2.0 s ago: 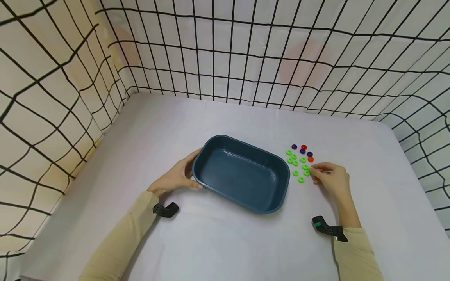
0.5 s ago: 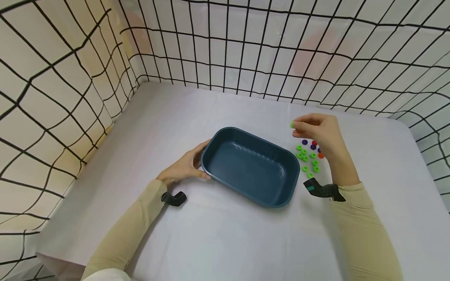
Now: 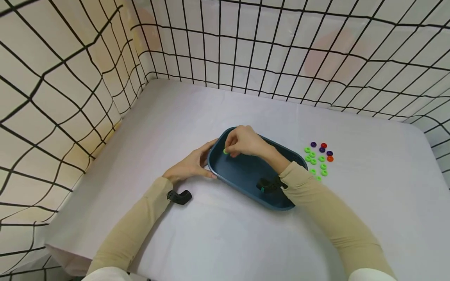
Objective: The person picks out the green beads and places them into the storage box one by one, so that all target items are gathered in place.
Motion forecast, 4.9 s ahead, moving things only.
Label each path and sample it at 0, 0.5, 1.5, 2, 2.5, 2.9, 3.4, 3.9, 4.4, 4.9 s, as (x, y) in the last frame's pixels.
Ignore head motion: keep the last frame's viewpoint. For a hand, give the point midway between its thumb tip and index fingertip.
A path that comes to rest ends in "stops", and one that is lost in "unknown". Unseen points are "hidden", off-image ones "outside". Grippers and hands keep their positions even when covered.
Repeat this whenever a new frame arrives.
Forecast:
green ring bead: (226, 151) (219, 164) stops
right hand: (229, 150) (220, 163) (222, 160) (265, 135) (326, 160) (331, 163) stops

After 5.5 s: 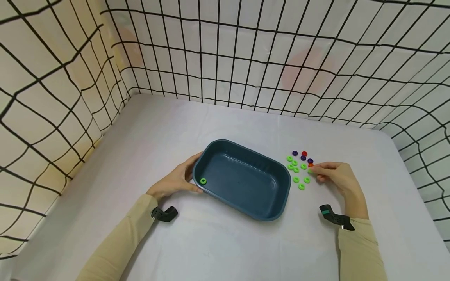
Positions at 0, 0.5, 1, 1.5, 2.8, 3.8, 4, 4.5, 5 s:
green ring bead: (310, 171) (304, 153) (265, 138) (217, 152) (208, 173) stops
right hand: (314, 168) (307, 150) (268, 136) (220, 152) (210, 172) (219, 156) (244, 140) (307, 166) (310, 176)

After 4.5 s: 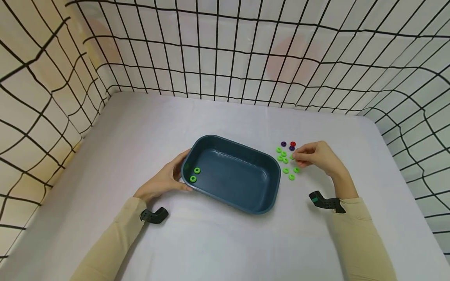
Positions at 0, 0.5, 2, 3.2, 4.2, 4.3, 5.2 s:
green ring bead: (297, 169) (297, 169) (297, 169) (299, 167) (266, 136) (255, 135) (202, 158)
right hand: (296, 156) (299, 165) (299, 166) (301, 165) (270, 135) (258, 134) (205, 155)

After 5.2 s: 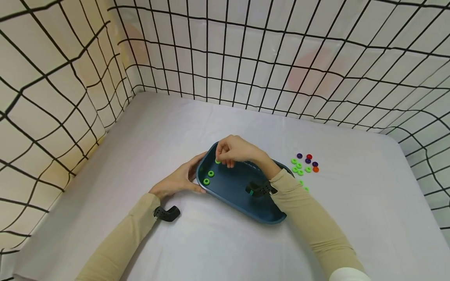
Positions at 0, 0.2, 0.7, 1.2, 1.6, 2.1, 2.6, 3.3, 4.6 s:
right hand: (220, 160) (220, 166) (219, 168) (219, 167) (220, 164) (221, 162) (277, 143) (308, 184) (309, 190)

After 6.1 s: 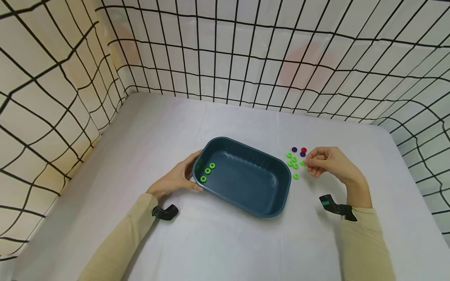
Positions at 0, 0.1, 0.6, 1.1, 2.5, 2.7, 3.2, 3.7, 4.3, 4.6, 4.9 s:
green ring bead: (304, 163) (299, 159) (271, 146) (229, 148) (217, 161) stops
right hand: (308, 163) (303, 158) (273, 145) (232, 149) (220, 160) (220, 160) (220, 159) (237, 143) (302, 155) (308, 168) (308, 174)

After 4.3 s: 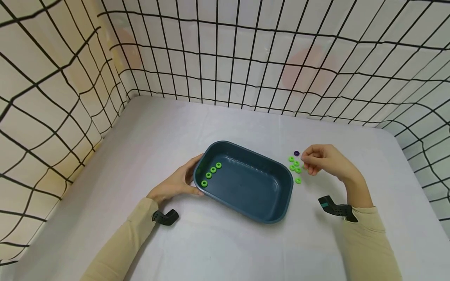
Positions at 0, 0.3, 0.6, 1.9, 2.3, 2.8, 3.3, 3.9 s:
green ring bead: (298, 180) (298, 180) (298, 180) (295, 181) (295, 181) (303, 176) (301, 161) (245, 152)
right hand: (304, 160) (310, 172) (310, 178) (299, 180) (300, 179) (307, 173) (303, 159) (250, 152)

